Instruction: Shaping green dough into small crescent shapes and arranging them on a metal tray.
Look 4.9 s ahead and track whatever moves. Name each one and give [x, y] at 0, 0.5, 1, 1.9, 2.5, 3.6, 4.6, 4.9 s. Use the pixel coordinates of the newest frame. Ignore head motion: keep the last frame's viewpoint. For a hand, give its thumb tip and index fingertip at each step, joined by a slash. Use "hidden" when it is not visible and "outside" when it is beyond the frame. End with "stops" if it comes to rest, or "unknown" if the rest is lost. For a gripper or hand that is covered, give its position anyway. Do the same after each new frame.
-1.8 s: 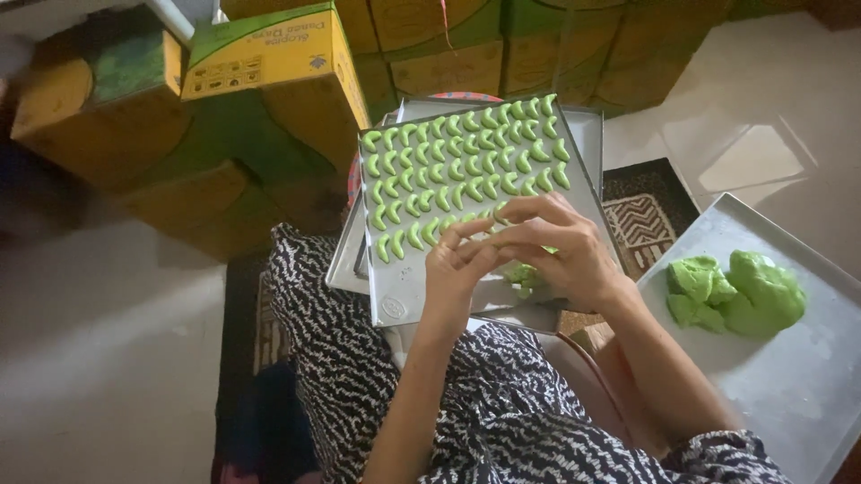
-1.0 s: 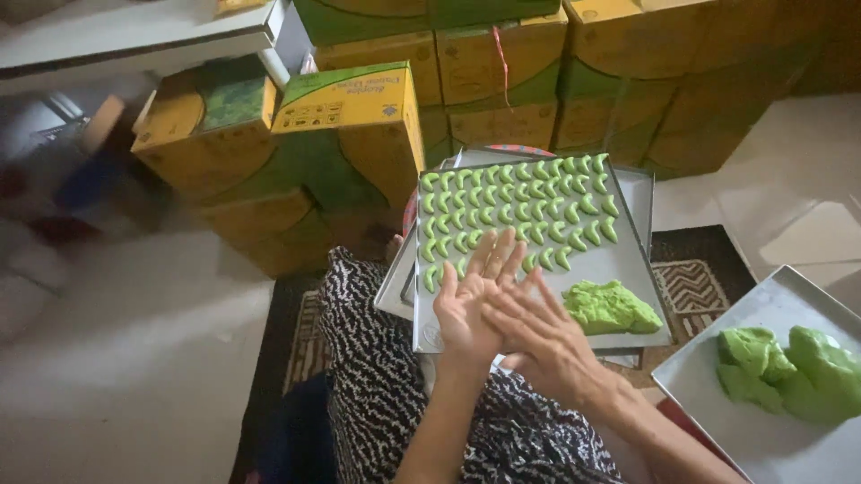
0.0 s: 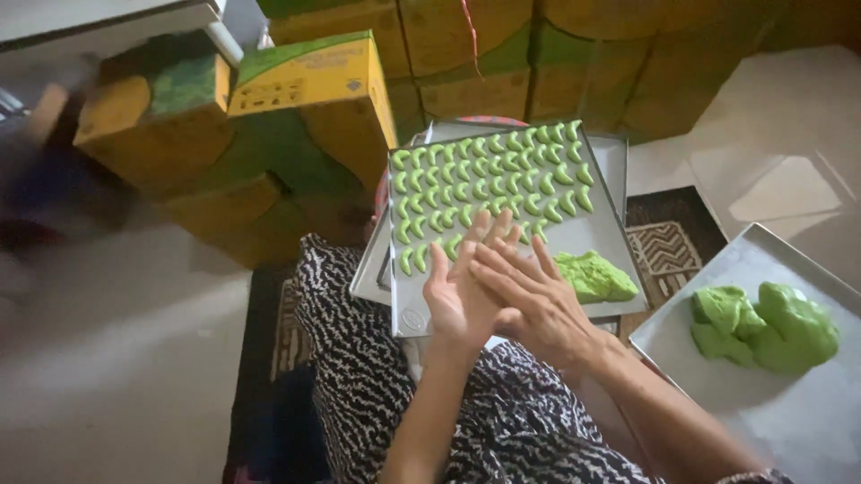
small green dough piece: hidden [487, 284] [513, 255] [562, 218] [509, 244] [410, 288] stops
left hand: [429, 241]/[481, 212] [434, 243]/[483, 212] [495, 251]/[508, 240] [466, 243]/[471, 233] [380, 249]/[389, 236] [323, 272]/[330, 256] [375, 256]/[383, 247] [410, 258]/[418, 251]
right hand: [498, 334]/[472, 264] [505, 287]/[501, 245] [520, 254]/[524, 247] [568, 220]/[571, 201] [514, 249]/[509, 239] [408, 279]/[409, 284] [515, 316]/[529, 311] [511, 323]/[526, 313]

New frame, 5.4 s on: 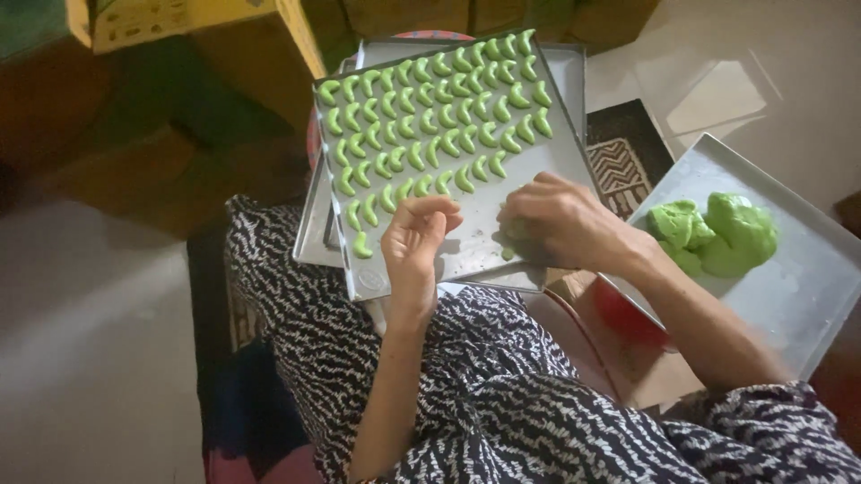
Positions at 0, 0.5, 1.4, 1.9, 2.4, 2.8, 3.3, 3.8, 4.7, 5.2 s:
small green dough piece: hidden [526, 175] [485, 181] [483, 180] hidden hidden hidden hidden hidden hidden
left hand: [440, 210]/[449, 203] [508, 198]/[510, 171] [482, 183]/[488, 175] [468, 181]/[486, 168] [400, 172]/[461, 143] [370, 176]/[436, 127] [332, 179]/[384, 121] [356, 190]/[414, 137] [340, 188]/[387, 134] [330, 189]/[382, 132]
right hand: [505, 233]/[499, 234] [527, 181]/[528, 163] [489, 184]/[489, 176] [480, 194]/[477, 171] [461, 208]/[445, 167] [419, 279]/[407, 206] [432, 309]/[394, 240] [428, 290]/[401, 203] [437, 324]/[399, 243] [432, 329]/[392, 248]

